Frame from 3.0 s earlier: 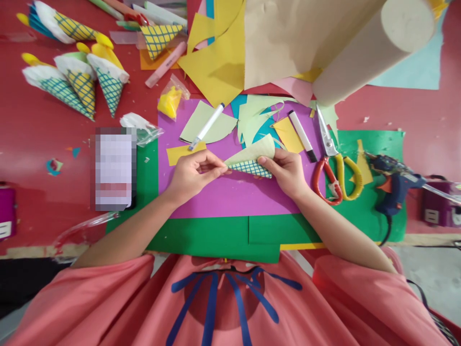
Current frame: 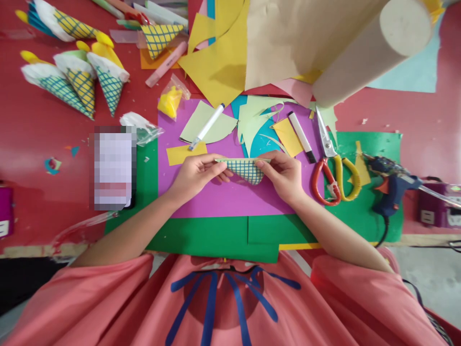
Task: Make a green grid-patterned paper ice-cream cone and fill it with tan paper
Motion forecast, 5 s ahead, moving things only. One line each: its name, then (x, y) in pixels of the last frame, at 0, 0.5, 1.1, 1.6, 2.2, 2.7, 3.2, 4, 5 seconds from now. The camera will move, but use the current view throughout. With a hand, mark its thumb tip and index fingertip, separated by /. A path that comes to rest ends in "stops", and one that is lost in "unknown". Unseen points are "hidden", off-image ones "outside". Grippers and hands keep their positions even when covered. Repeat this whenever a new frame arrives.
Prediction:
green grid-patterned paper cone: (245, 169) (245, 168) (246, 173) (242, 173) (239, 175) (243, 175) (242, 169) (249, 158) (241, 161)
left hand: (229, 163)/(231, 166) (225, 161)/(230, 167) (229, 165)/(236, 159) (230, 169)/(235, 163) (229, 165)/(234, 162) (227, 166)/(231, 160) (224, 157)/(220, 156) (231, 159)/(232, 157) (237, 163)/(239, 159)
right hand: (256, 161)/(254, 163) (258, 159)/(254, 160) (254, 162)/(248, 161) (253, 167)/(245, 160) (251, 168)/(242, 162) (254, 164)/(250, 162) (250, 170)/(249, 154) (256, 163)/(263, 166) (247, 169)/(255, 174)

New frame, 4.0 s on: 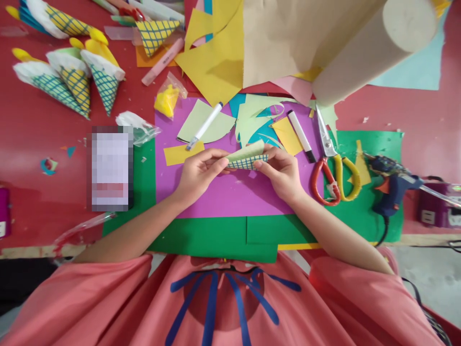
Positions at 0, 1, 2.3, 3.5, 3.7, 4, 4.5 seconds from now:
green grid-patterned paper cone: (248, 158) (239, 161) (245, 156) (241, 197) stops
left hand: (229, 159)/(230, 157) (235, 163)/(238, 158) (224, 171)/(250, 157) (239, 184)/(231, 184) (241, 183)/(232, 186) stops
right hand: (255, 163)/(262, 166) (246, 170)/(254, 174) (253, 165)/(247, 170) (247, 183)/(248, 190) (245, 183)/(250, 190) (242, 183)/(249, 189) (242, 185)/(247, 191)

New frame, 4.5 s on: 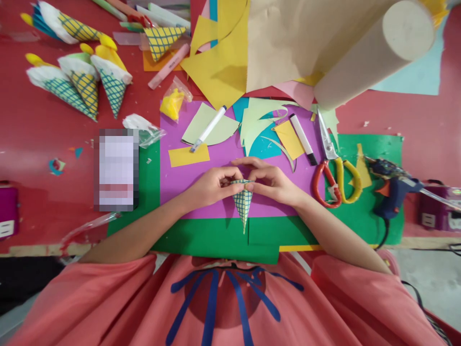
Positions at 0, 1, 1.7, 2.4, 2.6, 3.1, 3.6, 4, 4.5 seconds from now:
green grid-patterned paper cone: (243, 202) (233, 169) (235, 157) (242, 165) (242, 165) (242, 167) (246, 165) (240, 159) (237, 160)
left hand: (246, 186)/(238, 188) (228, 159)/(221, 164) (225, 161)/(219, 162) (236, 169)/(227, 173) (238, 169)/(228, 174) (238, 171)/(227, 174) (240, 170)/(226, 170) (233, 164)/(219, 163) (231, 164)/(223, 163)
right hand: (245, 187)/(250, 193) (235, 194)/(237, 168) (250, 172)/(247, 168) (245, 176)/(247, 175) (246, 175)/(247, 175) (246, 175)/(250, 167) (246, 173)/(246, 162) (253, 171)/(249, 162) (255, 169)/(257, 167)

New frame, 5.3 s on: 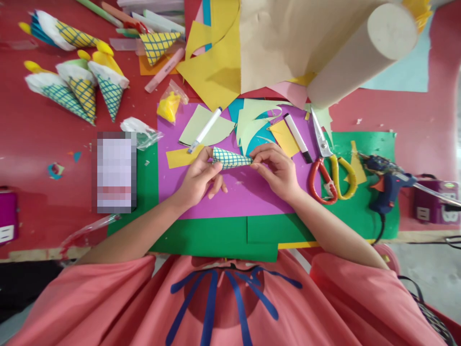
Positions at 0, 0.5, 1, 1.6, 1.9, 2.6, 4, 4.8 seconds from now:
green grid-patterned paper cone: (230, 159) (229, 158) (229, 156) (229, 159) (232, 162) (231, 162) (220, 160) (218, 157)
left hand: (224, 164)/(218, 162) (223, 160)/(214, 159) (221, 161)/(214, 160) (220, 167)/(219, 162) (224, 171)/(223, 166) (231, 171)/(225, 166) (225, 167)/(221, 166) (224, 163)/(219, 162)
right hand: (253, 164)/(254, 166) (251, 173)/(254, 161) (253, 169)/(258, 167) (254, 168)/(262, 166) (249, 174)/(258, 162) (245, 171)/(252, 166) (251, 169)/(253, 165) (260, 159)/(258, 166)

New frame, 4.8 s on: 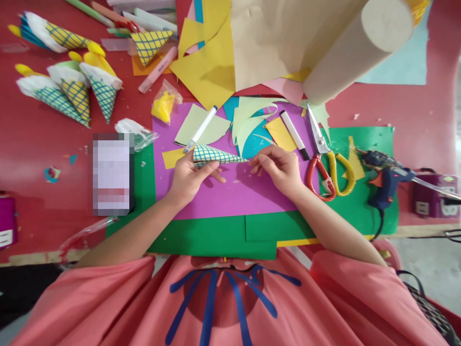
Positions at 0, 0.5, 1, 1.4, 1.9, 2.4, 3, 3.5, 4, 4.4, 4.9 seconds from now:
green grid-patterned paper cone: (213, 157) (218, 159) (219, 160) (225, 163) (227, 163) (231, 162) (233, 161) (232, 163) (229, 166) (226, 162) (224, 162)
left hand: (219, 162)/(215, 161) (224, 165)/(218, 165) (226, 167)/(222, 165) (231, 169)/(226, 168) (233, 170)/(227, 168) (226, 165)/(229, 165) (223, 163)/(219, 169) (224, 166)/(220, 171) (227, 170)/(223, 177) (223, 166)/(217, 175) (221, 166)/(213, 179)
right hand: (256, 157)/(254, 164) (246, 167)/(246, 172) (241, 167)/(244, 173) (236, 175)/(234, 160) (236, 173)/(233, 163) (239, 171)/(236, 161) (241, 168)/(240, 159) (241, 168)/(239, 162) (238, 170)/(235, 165) (242, 173)/(240, 164) (246, 173)/(242, 166)

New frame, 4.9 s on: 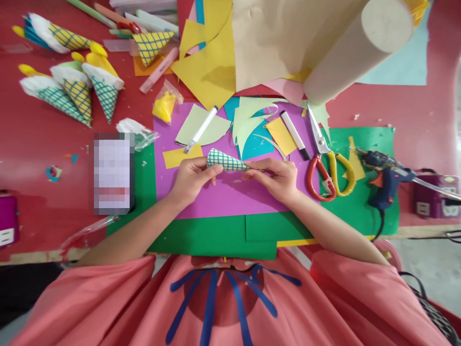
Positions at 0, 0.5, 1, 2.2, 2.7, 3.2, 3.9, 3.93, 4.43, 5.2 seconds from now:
green grid-patterned paper cone: (225, 161) (222, 159) (222, 157) (222, 156) (223, 159) (222, 156) (224, 154) (224, 154) (223, 176) (232, 186)
left hand: (222, 166)/(214, 178) (217, 163)/(210, 176) (217, 163)/(208, 177) (219, 166)/(215, 173) (220, 167)/(220, 167) (220, 164)/(219, 169) (217, 160)/(215, 165) (217, 159)/(214, 166) (212, 162)/(222, 154) (237, 186)/(240, 176)
right hand: (246, 172)/(243, 166) (251, 169)/(248, 165) (254, 169)/(250, 168) (254, 167)/(251, 151) (249, 168)/(246, 161) (251, 168)/(251, 163) (252, 164)/(253, 161) (252, 163)/(253, 161) (251, 170)/(252, 168) (255, 161)/(248, 155)

